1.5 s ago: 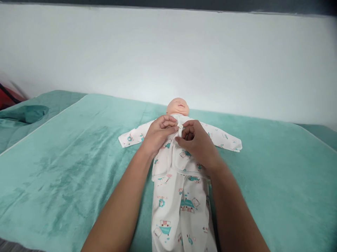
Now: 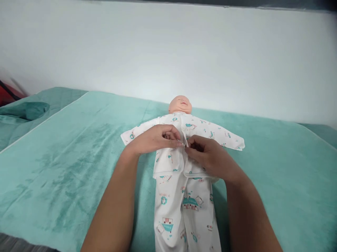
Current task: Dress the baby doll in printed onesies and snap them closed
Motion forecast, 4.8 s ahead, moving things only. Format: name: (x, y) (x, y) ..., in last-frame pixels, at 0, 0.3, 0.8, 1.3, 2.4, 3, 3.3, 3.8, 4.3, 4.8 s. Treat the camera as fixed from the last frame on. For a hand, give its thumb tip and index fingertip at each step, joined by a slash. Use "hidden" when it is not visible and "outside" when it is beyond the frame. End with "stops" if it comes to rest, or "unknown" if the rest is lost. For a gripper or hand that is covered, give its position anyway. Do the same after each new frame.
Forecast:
left hand: (184, 145)/(181, 144) (183, 147)/(182, 148) (186, 145)/(180, 149) (185, 143)/(182, 149) (184, 141)/(181, 145) (184, 148)/(176, 152) (184, 146)/(176, 152) (183, 140)/(178, 147) (188, 148)/(179, 151) (186, 156)/(182, 156)
right hand: (186, 149)/(192, 155) (187, 147)/(190, 151) (186, 148)/(190, 150) (188, 144)/(187, 144) (181, 150)/(188, 145) (187, 142)/(191, 152) (187, 141)/(191, 151) (185, 148)/(190, 154) (186, 143)/(189, 150) (186, 142)/(189, 149)

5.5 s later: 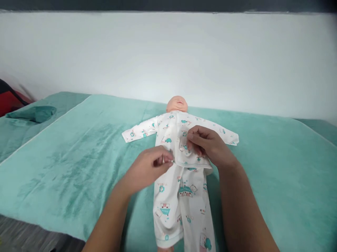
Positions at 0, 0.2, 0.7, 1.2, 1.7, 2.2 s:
white printed baby pants: (182, 203) (182, 203) (182, 203) (184, 193) (183, 196) (183, 199)
left hand: (173, 162)/(173, 162) (169, 173)/(173, 164) (171, 189)/(175, 189) (171, 248)/(172, 224) (156, 251)/(163, 230) outside/(172, 241)
right hand: (189, 135)/(191, 141) (191, 136)/(193, 139) (201, 171)/(201, 174) outside/(186, 250) outside outside

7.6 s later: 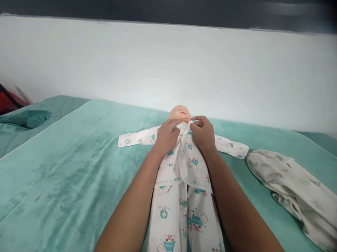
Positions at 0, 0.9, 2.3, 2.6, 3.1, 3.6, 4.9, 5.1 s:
baby doll: (182, 157) (182, 157) (182, 157) (182, 157) (182, 157) (181, 153) (193, 155) (188, 154)
white printed baby shirt: (183, 153) (186, 158) (199, 161) (216, 159) (213, 150) (206, 143) (155, 156) (151, 154)
left hand: (177, 130)/(186, 123) (185, 139)/(185, 137) (156, 134)/(156, 134) (135, 138)/(139, 129) (160, 129)/(160, 130) (151, 128)/(153, 132) (146, 132)/(140, 121) (141, 130)/(138, 118)
right hand: (193, 126)/(191, 121) (193, 137)/(190, 137) (197, 139)/(200, 137) (221, 144)/(221, 141) (182, 148)/(177, 138) (164, 133)/(163, 130) (172, 128)/(171, 124) (169, 129)/(168, 124)

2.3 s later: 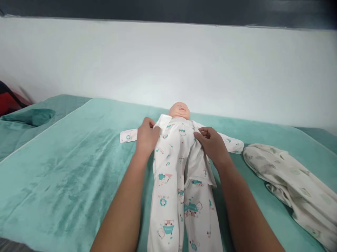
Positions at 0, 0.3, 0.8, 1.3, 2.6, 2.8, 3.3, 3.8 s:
baby doll: (180, 150) (180, 150) (180, 150) (179, 149) (191, 150) (187, 149) (183, 147) (180, 146)
white printed baby shirt: (195, 153) (210, 152) (209, 144) (203, 137) (155, 150) (152, 149) (152, 150) (217, 152)
left hand: (156, 129)/(156, 129) (136, 134)/(140, 125) (159, 126)/(159, 126) (151, 125)/(153, 128) (146, 128)/(140, 118) (141, 126)/(138, 114) (137, 133)/(141, 131) (143, 131)/(145, 120)
right hand: (194, 134)/(197, 133) (218, 139)/(218, 136) (179, 142)/(175, 132) (163, 129)/(162, 126) (171, 123)/(170, 120) (168, 125)/(167, 121) (190, 119)/(185, 118) (216, 134)/(212, 127)

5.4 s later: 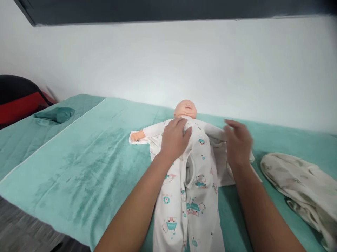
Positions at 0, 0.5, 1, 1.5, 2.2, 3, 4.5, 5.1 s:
white printed baby pants: (186, 190) (188, 198) (191, 206) (190, 212) (190, 229) (191, 224) (124, 236) (134, 209)
left hand: (191, 129)/(190, 124) (182, 136)/(177, 142) (182, 177)/(172, 162) (181, 188)/(170, 172) (179, 247)/(171, 201) outside/(184, 215) (157, 241)/(159, 217) (182, 174)/(173, 163)

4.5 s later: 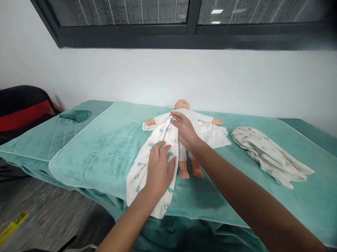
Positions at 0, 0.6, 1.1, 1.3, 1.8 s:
baby doll: (186, 129) (185, 126) (170, 113) (148, 113) (134, 116)
white printed baby pants: (153, 168) (156, 156) stops
left hand: (173, 156)/(173, 147) (182, 137)/(175, 136) (168, 118)/(163, 118) (145, 115)/(142, 117) (131, 131)/(134, 122)
right hand: (171, 120)/(172, 113) (186, 108)/(190, 108) unknown

